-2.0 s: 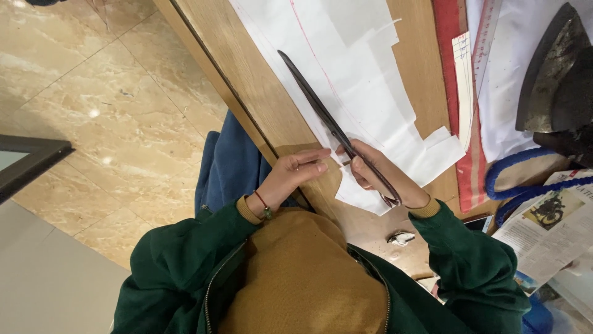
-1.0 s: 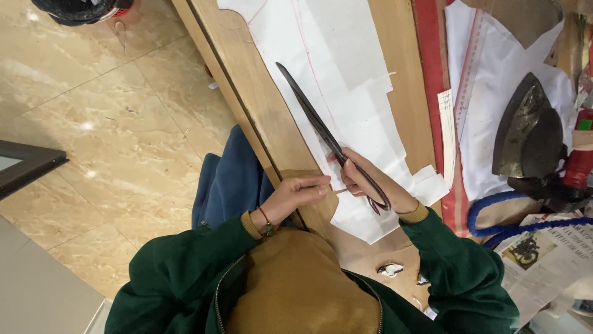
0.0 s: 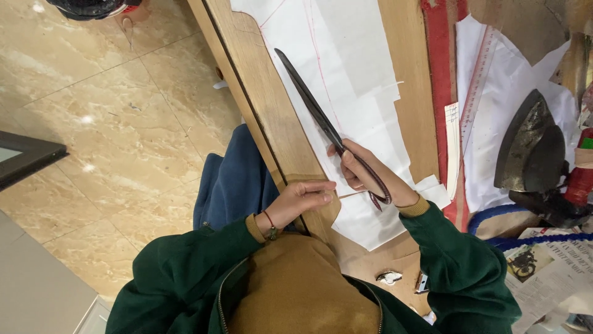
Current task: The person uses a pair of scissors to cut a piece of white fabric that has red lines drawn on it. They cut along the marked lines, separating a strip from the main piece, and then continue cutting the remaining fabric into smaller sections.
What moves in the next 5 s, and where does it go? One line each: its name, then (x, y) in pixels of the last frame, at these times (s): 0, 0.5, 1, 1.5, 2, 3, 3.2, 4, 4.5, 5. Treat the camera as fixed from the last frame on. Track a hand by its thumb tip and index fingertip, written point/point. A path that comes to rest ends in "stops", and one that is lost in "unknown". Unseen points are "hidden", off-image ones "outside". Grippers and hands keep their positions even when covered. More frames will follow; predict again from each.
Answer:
large dark tailor's scissors: (333, 135) (327, 124) (323, 115) (322, 114) (387, 188) (212, 161) (215, 191) (354, 261) (379, 261) (413, 252)
left hand: (331, 197)/(335, 183) (331, 198)/(337, 185) (331, 196)/(336, 183) (331, 195)/(335, 181) (181, 126)/(182, 105) outside (127, 1)/outside (342, 193)/(355, 180) (357, 189)/(357, 185) (369, 191)/(365, 188)
right hand: (342, 148)/(331, 163) (338, 134)/(324, 146) (333, 127)/(320, 136) (327, 129)/(322, 136) (403, 227)/(368, 197) (189, 196)/(188, 165) (199, 225)/(192, 184) (364, 294)/(330, 267) (399, 286)/(363, 274) (433, 272)/(396, 257)

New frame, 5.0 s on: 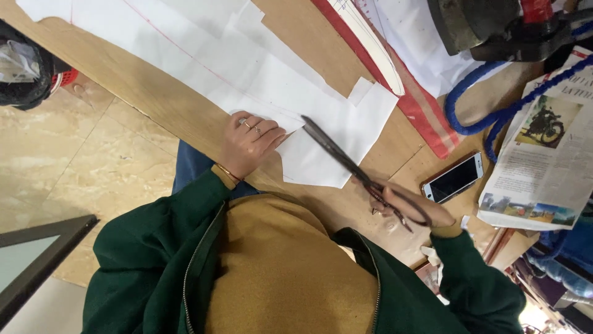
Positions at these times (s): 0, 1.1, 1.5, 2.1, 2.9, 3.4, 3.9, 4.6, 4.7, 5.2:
large dark tailor's scissors: (359, 173) (371, 146) (372, 147) (359, 143) (348, 141) (341, 140) (326, 137) (303, 132) (301, 131) (290, 130)
left hand: (285, 133)/(282, 131) (284, 129)/(280, 133) (284, 131)/(281, 132) (277, 153)/(278, 136) (274, 153)/(278, 136) (272, 153)/(276, 137) (272, 152)/(275, 137) (269, 153)/(271, 137) stops
right hand: (381, 185)/(350, 186) (387, 165)/(372, 142) (387, 169)/(373, 144) (374, 163)/(359, 142) (363, 162)/(350, 141) (352, 161)/(342, 143) (335, 159)/(326, 142) (309, 152)/(306, 136) (306, 152)/(303, 135) (298, 146)/(294, 138)

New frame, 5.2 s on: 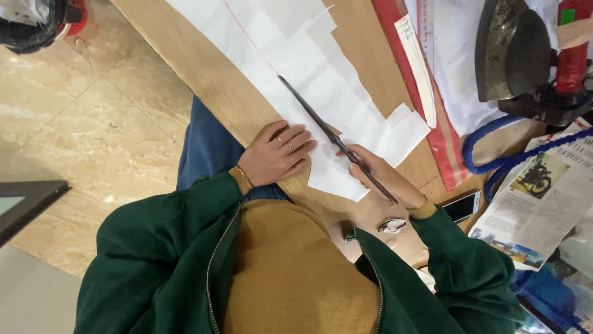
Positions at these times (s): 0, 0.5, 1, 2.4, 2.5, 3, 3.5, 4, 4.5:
large dark tailor's scissors: (336, 141) (329, 137) (314, 122) (283, 86) (280, 85) (266, 73) (260, 64) (244, 47) (245, 47)
left hand: (308, 158)/(315, 144) (307, 159)/(312, 143) (303, 159)/(313, 141) (302, 157)/(308, 141) (302, 157)/(308, 142) (302, 157)/(306, 145) (300, 154)/(305, 141) stops
right hand: (346, 159)/(335, 149) (337, 159)/(331, 151) (320, 143)/(317, 136) (289, 106)/(284, 111) (286, 102)/(282, 108) (271, 91)/(266, 101) (264, 85)/(262, 96) (247, 64)/(245, 79) (249, 61)/(248, 79)

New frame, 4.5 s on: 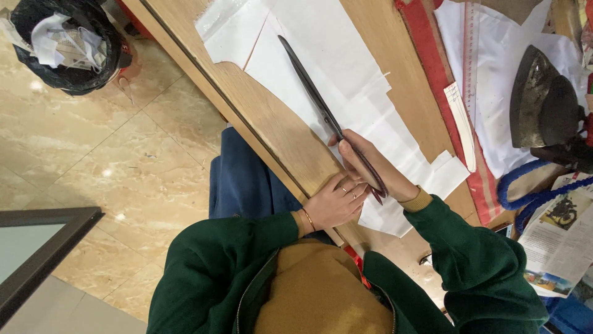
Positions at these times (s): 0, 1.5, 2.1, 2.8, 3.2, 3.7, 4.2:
large dark tailor's scissors: (332, 122) (324, 100) (326, 100) (429, 203) (438, 230) (438, 233) (432, 236)
curved white fabric strip: hidden (302, 103) (302, 103) (302, 103) (302, 106) (314, 114) (338, 132)
left hand: (363, 203)/(367, 191) (362, 202)/(369, 186) (363, 203)/(371, 186) (287, 103)/(281, 79) (264, 63)/(255, 51) (267, 57)/(260, 24) (300, 101)/(321, 68)
right hand: (340, 136)/(328, 144) (327, 120)/(324, 129) (328, 120)/(329, 128) (418, 229)/(436, 221) (430, 251)/(450, 245) (427, 250)/(450, 247) (410, 197)/(429, 210)

